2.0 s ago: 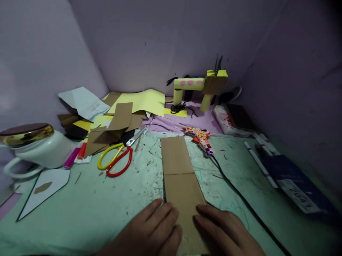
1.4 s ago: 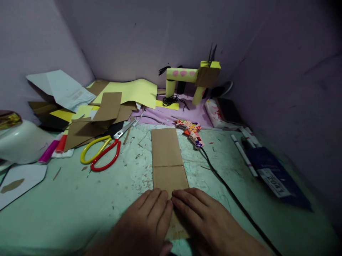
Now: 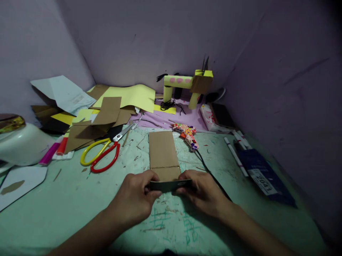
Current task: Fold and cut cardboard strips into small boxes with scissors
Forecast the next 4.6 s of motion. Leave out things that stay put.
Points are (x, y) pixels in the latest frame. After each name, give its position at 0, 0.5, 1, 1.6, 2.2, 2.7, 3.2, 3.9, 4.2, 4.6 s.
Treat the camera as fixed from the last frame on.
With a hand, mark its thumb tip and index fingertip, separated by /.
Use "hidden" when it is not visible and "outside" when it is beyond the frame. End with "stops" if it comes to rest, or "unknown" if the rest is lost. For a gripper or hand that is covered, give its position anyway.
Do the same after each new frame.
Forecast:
brown cardboard strip with dark green back: (166, 172) (166, 175) (167, 177) (166, 171) (166, 171) (166, 176) (167, 178) (172, 164) (160, 176) (158, 177)
left hand: (156, 191)/(158, 189) (150, 200)/(163, 198) (151, 210)/(169, 196) (159, 182)/(164, 190) (156, 188)/(159, 187) (155, 142)/(154, 128) (155, 146)/(151, 131) (162, 189)/(180, 168) (139, 203)/(157, 185) (140, 208)/(155, 195)
right hand: (178, 188)/(180, 189) (184, 197)/(180, 196) (175, 198)/(171, 204) (174, 185)/(177, 184) (180, 184)/(182, 185) (193, 195)/(177, 190) (169, 151)/(175, 136) (168, 197)/(161, 190) (196, 204)/(190, 196) (174, 200)/(158, 192)

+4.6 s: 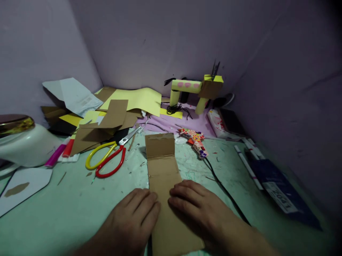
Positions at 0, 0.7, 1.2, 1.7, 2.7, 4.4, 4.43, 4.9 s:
brown cardboard strip with dark green back: (166, 186) (165, 185) (164, 179) (164, 171) (172, 174) (166, 174) (164, 174) (168, 174)
left hand: (147, 220)/(162, 206) (152, 220)/(167, 201) (159, 193)/(158, 203) (158, 189)/(144, 199) (159, 178)/(171, 167) (144, 147)/(168, 147) (143, 147)/(168, 148) (148, 150)/(169, 152)
right hand: (183, 213)/(167, 203) (183, 222)/(167, 198) (176, 190)/(174, 198) (177, 180)/(176, 182) (178, 175)/(182, 181) (188, 164)/(184, 158) (187, 165)/(183, 159) (190, 162)/(186, 158)

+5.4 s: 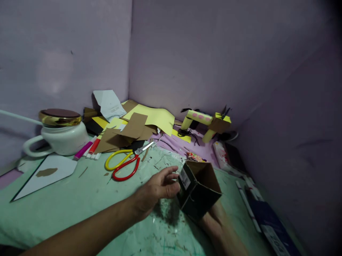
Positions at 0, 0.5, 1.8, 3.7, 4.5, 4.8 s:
brown cardboard strip with dark green back: (198, 188) (185, 191) (182, 186) (185, 186) (178, 198) (176, 197)
left hand: (180, 184)/(181, 168) (190, 190)/(187, 175) (183, 175)/(181, 173) (162, 159)/(165, 163) (173, 184)/(180, 182) (171, 183)/(178, 180)
right hand: (195, 179)/(190, 184) (181, 191)/(175, 185) (181, 192)/(186, 192) (201, 182)/(199, 181) (189, 191)/(180, 184) (188, 188)/(180, 183)

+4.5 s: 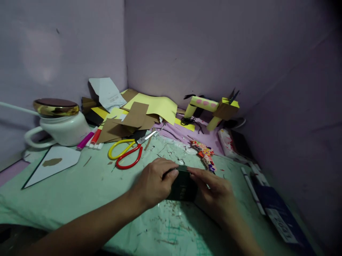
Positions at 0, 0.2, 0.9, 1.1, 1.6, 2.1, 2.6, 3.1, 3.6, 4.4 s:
left hand: (176, 172)/(184, 169) (175, 171)/(182, 168) (173, 169)/(176, 164) (172, 170)/(178, 166) (174, 170)/(179, 167) (174, 167)/(177, 165) (174, 168)/(176, 163) (174, 168)/(176, 164) stops
right hand: (193, 177)/(184, 171) (192, 175)/(183, 170) (191, 172)/(188, 167) (191, 172)/(188, 166) (191, 173)/(189, 167) (193, 174)/(193, 165) stops

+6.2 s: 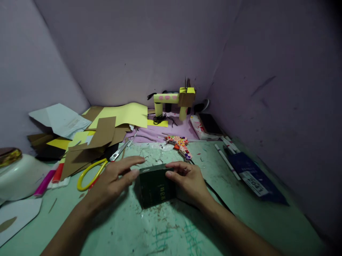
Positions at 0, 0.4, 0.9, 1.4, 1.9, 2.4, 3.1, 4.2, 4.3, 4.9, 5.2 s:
brown cardboard strip with dark green back: (157, 186) (156, 186) (154, 186) (161, 176) (156, 179) (140, 198) (142, 192) (160, 196) (160, 198) (163, 207) (164, 203)
left hand: (140, 170)/(146, 164) (143, 171)/(152, 171) (143, 169)/(152, 166) (130, 157)/(140, 158) (142, 168)/(145, 163) (132, 158)/(134, 159) (123, 153)/(125, 157) (150, 176)/(151, 172) (149, 180)/(149, 176) (144, 188)/(148, 187) (156, 198)/(151, 196)
right hand: (166, 174)/(165, 168) (165, 176)/(164, 168) (165, 173)/(168, 166) (174, 165)/(175, 159) (173, 171)/(176, 152) (155, 245)/(168, 233) (159, 237)/(144, 216) (165, 175)/(161, 168) (165, 178)/(160, 168) (172, 183)/(167, 180) (175, 193)/(171, 186)

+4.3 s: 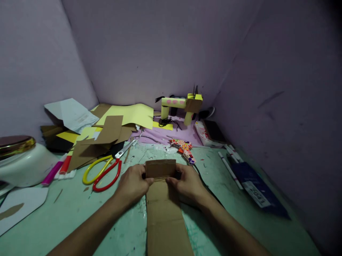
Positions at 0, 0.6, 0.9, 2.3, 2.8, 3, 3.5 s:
brown cardboard strip with dark green back: (163, 199) (165, 209) (167, 205) (163, 198) (159, 186) (158, 187) (160, 194)
left hand: (153, 180)/(154, 176) (148, 187)/(152, 187) (159, 198)/(155, 196) (148, 182)/(151, 185) (142, 177)/(145, 173) (159, 240)/(169, 201) (141, 232)/(161, 213)
right hand: (168, 180)/(164, 170) (175, 185)/(170, 182) (178, 195)/(175, 188) (179, 179)/(169, 178) (183, 202)/(170, 192) outside/(170, 199) (188, 223)/(167, 206)

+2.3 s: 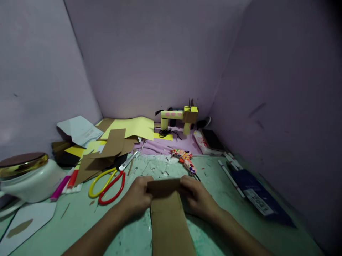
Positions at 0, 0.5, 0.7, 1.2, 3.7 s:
brown cardboard strip with dark green back: (167, 207) (163, 194) (162, 196) (164, 203) (164, 193)
left hand: (152, 191)/(156, 194) (146, 185)/(149, 181) (165, 252)/(173, 210) (147, 242)/(166, 222) (149, 210)/(150, 219)
right hand: (182, 187)/(172, 187) (186, 210)/(174, 200) outside/(173, 206) (193, 231)/(171, 214) (177, 205)/(181, 211)

